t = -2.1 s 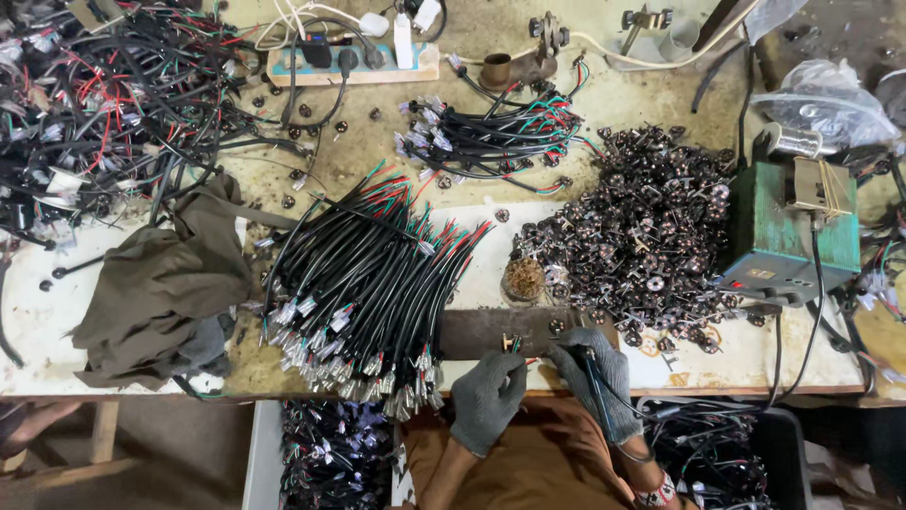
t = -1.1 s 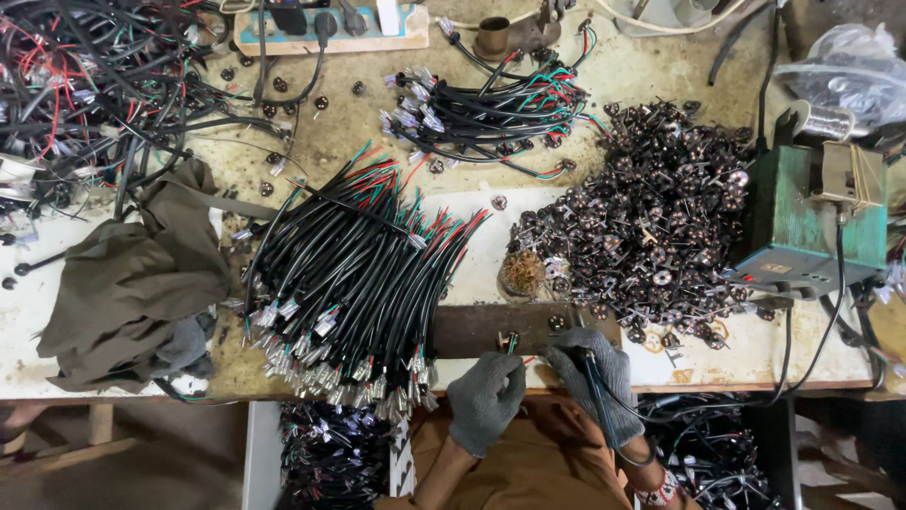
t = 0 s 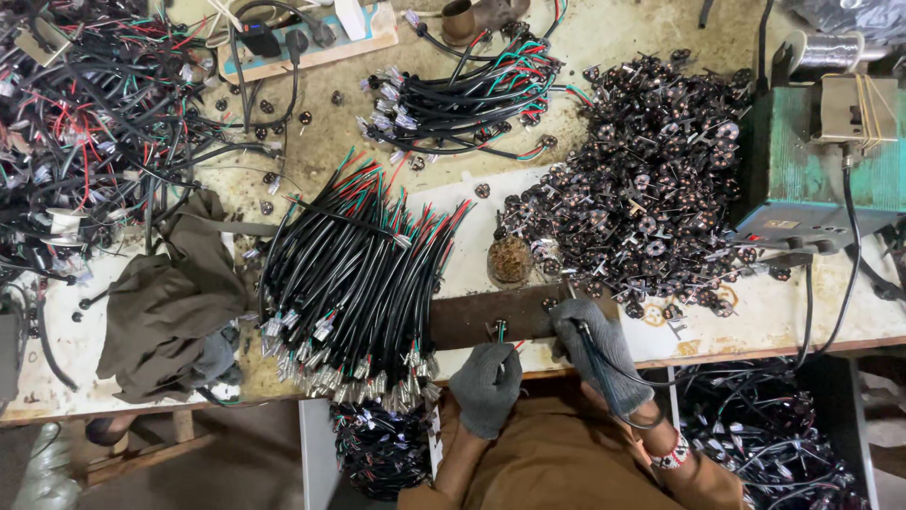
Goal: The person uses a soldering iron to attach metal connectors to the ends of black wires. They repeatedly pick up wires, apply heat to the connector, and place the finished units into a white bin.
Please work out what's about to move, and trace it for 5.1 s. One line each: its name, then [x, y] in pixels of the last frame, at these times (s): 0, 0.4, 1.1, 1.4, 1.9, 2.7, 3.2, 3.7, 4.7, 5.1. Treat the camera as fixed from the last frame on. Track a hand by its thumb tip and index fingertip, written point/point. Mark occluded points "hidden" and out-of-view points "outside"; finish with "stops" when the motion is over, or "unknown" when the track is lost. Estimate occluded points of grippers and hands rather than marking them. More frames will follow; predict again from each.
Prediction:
blue-handled soldering iron: [592, 354] [590, 364] [587, 361] [587, 364] [587, 365] [583, 372] [583, 371] [598, 363] [568, 363] [565, 363]
black cable with metal connector attached: [503, 343] [520, 342] [517, 338] [518, 340] [516, 342] [519, 334] [517, 333] [453, 278] [522, 335] [515, 333]
left hand: [512, 348]/[508, 345] [517, 355]/[514, 347] [519, 349]/[520, 341] [522, 352]/[518, 342] [515, 355]/[514, 346] [521, 347]/[522, 339] [518, 346]/[519, 337] [475, 292]/[468, 288] [511, 344]/[509, 341] [513, 342]/[508, 335]
right hand: [558, 325]/[559, 315] [545, 354]/[565, 331] [537, 344]/[561, 325] [540, 356]/[549, 329] [538, 350]/[563, 323] [534, 344]/[561, 330] [534, 346]/[561, 331] [567, 328]/[577, 321] [547, 335]/[549, 323] [528, 347]/[544, 331]

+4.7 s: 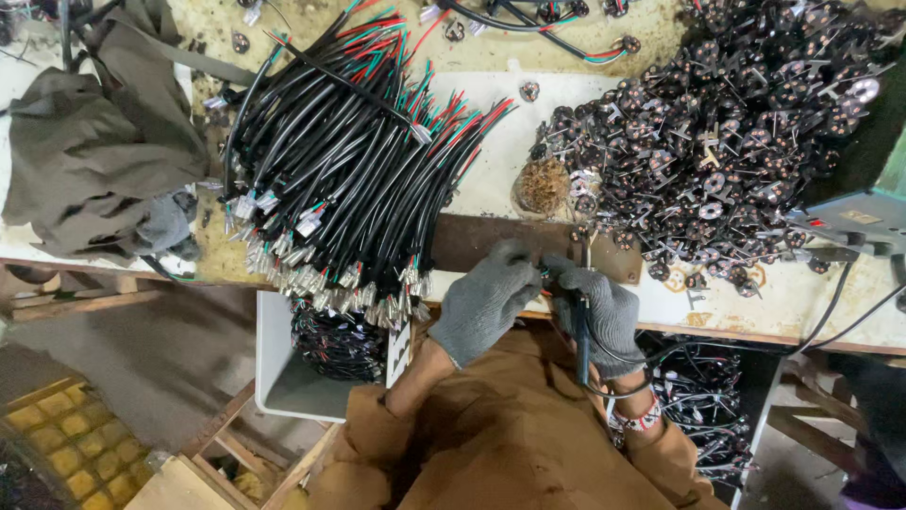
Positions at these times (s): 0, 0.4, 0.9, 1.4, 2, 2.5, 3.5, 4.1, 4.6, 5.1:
blue-handled soldering iron: [582, 319] [584, 323] [585, 317] [589, 320] [597, 345] [583, 346] [593, 342] [593, 344] [585, 344] [593, 341]
left hand: [529, 289]/[528, 286] [534, 289]/[530, 281] [535, 276]/[531, 269] [539, 278]/[533, 275] [539, 280]/[530, 280] [536, 270]/[527, 274] [535, 280]/[532, 276] stops
right hand: [566, 284]/[571, 271] [545, 296]/[571, 285] [538, 290]/[574, 276] [547, 299]/[579, 281] [567, 316]/[575, 303] [561, 311]/[572, 317] [566, 317]/[576, 303] [563, 321]/[572, 304] [557, 326]/[569, 305] [563, 317]/[571, 300]

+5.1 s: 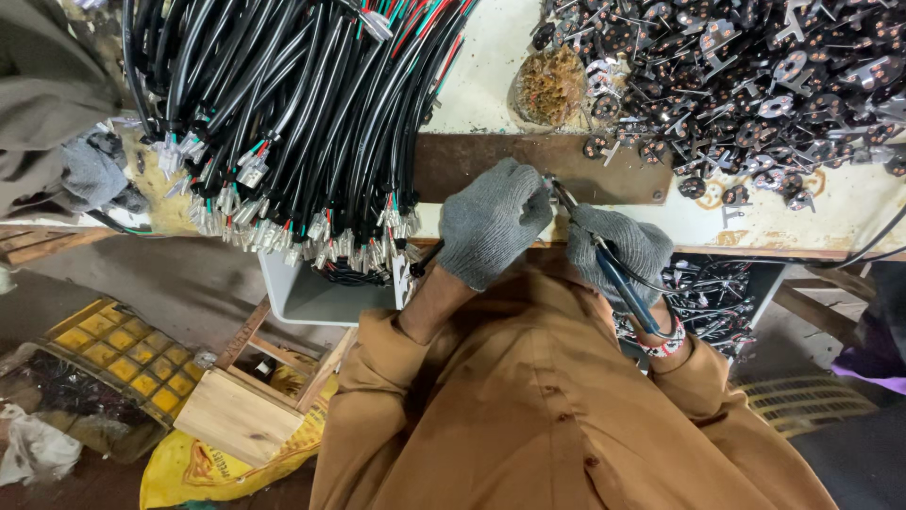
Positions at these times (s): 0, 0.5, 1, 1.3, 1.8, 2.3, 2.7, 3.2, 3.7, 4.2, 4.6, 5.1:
blue-handled soldering iron: [609, 264] [610, 267] [672, 243] [655, 257] [621, 242] [661, 245] [656, 260] [596, 231] [684, 211] [642, 230] [648, 240] [586, 268]
black cable with metal connector attached: [546, 184] [545, 189] [541, 187] [511, 188] [504, 183] [505, 189] [555, 197] [566, 195] hidden hidden hidden hidden
black cable with white plug: [347, 7] [347, 7] [347, 7] [347, 7] [347, 7] [347, 7] [347, 7] [347, 7] [347, 7] outside [286, 36] [515, 258]
left hand: [545, 194]/[537, 194] [542, 193]/[534, 194] [539, 196]/[540, 188] [506, 195]/[500, 195] [502, 187]/[496, 191] [499, 194]/[492, 196] [556, 206]/[551, 200] [556, 216]/[556, 192] [568, 202]/[549, 196] outside outside [522, 255]/[525, 248]
right hand: [573, 236]/[585, 217] [574, 236]/[585, 215] [643, 217]/[654, 191] [617, 226]/[628, 215] [583, 189]/[593, 183] [607, 207]/[644, 198] [627, 225]/[631, 233] [575, 205]/[586, 189] [668, 180]/[641, 198] [617, 172]/[622, 172] [633, 178]/[626, 175] [581, 221]/[580, 207]

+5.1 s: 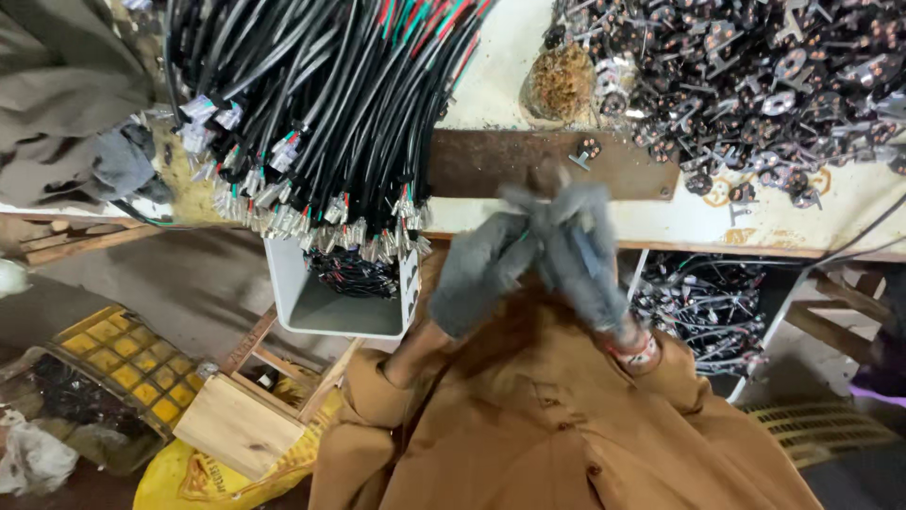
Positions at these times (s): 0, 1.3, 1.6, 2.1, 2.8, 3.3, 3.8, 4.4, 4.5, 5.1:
blue-handled soldering iron: [587, 258] [647, 265] [638, 265] [635, 256] [648, 244] [616, 218] [638, 267] [606, 269] [605, 266] [615, 267]
black cable with white plug: [518, 238] [554, 241] [554, 243] [554, 229] [532, 200] [513, 175] [526, 191] [533, 193] [537, 192] [542, 193]
round metal connector: [586, 150] [586, 150] [586, 150] [586, 150] [586, 150] [580, 160] [553, 180] stops
left hand: [525, 247]/[528, 241] [551, 255]/[555, 241] [548, 242]/[552, 235] [546, 231]/[546, 231] [557, 191]/[549, 185] [522, 173]/[514, 170] [542, 194]/[539, 189] [547, 196]/[542, 186] stops
right hand: [583, 212]/[582, 200] [567, 246]/[626, 213] [572, 244]/[611, 220] [567, 228]/[615, 202] [609, 200]/[638, 193] [588, 174]/[612, 171] [589, 231]/[607, 213] [581, 242]/[593, 229] [581, 241]/[593, 228] [584, 233]/[597, 222]

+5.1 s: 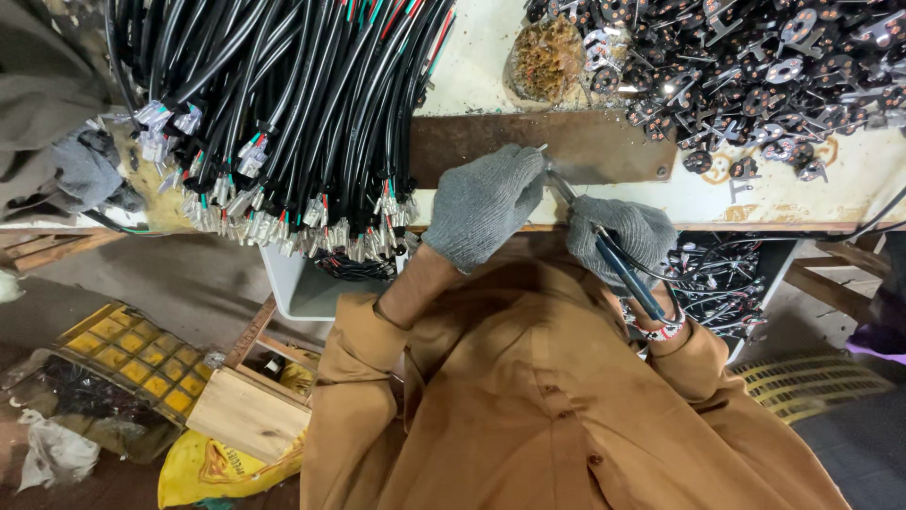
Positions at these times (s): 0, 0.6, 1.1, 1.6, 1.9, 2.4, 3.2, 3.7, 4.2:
blue-handled soldering iron: [612, 252] [607, 249] [605, 244] [609, 244] [607, 247] [696, 251] [722, 171] [612, 202] [637, 215]
black cable with white plug: [527, 181] [528, 179] [526, 176] [522, 177] [522, 178] [514, 175] [493, 178] stops
round metal connector: [545, 162] [544, 160] [543, 159] [540, 160] [540, 160] [528, 161] [505, 159] stops
left hand: [538, 179]/[536, 170] [540, 180]/[537, 169] [540, 179]/[533, 171] [538, 178]/[533, 168] [537, 181]/[531, 174] [521, 177]/[516, 176] [510, 176]/[497, 180] stops
right hand: [578, 217]/[591, 205] [573, 216]/[588, 205] [572, 215]/[587, 204] [575, 206]/[586, 201] [572, 220]/[583, 204] [658, 216]/[660, 194] [711, 86]/[722, 78] [572, 170]/[606, 160] [617, 161]/[636, 154]

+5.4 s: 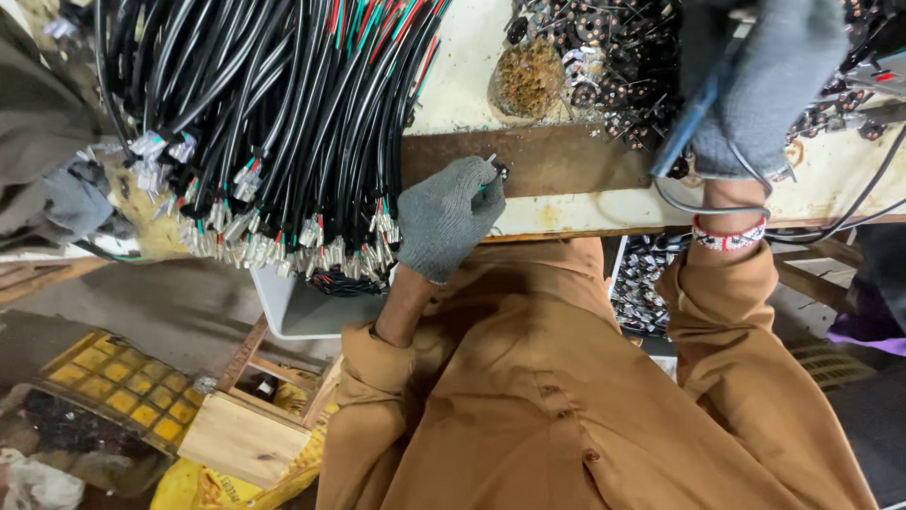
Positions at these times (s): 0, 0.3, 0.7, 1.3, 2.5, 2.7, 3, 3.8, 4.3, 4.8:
blue-handled soldering iron: [708, 92] [632, 200] [595, 213] [642, 243] [593, 265] [610, 251] [613, 247] [597, 246] [583, 237] [584, 235]
black cable with white plug: [486, 187] [489, 187] [490, 184] [514, 189] [526, 201] [504, 208] [531, 203] [501, 178] [532, 210] [535, 191]
round metal connector: [500, 169] [502, 170] [502, 169] [526, 176] [527, 185] [504, 173] [534, 185] [492, 153] [531, 191] [535, 183]
left hand: [499, 185]/[490, 184] [501, 183]/[492, 186] [500, 183]/[493, 186] [523, 189]/[517, 187] [521, 213]/[524, 196] [517, 217]/[515, 204] [529, 209]/[528, 203] [512, 186]/[508, 178] [531, 219]/[528, 209] [528, 198]/[522, 188]
right hand: outside [598, 144]/[636, 125] [574, 171]/[603, 163] [595, 191]/[618, 182] [560, 221]/[575, 207] [544, 212]/[590, 197] [549, 207]/[601, 185] [547, 210]/[581, 203] [535, 214]/[569, 201] [532, 203]/[575, 195]

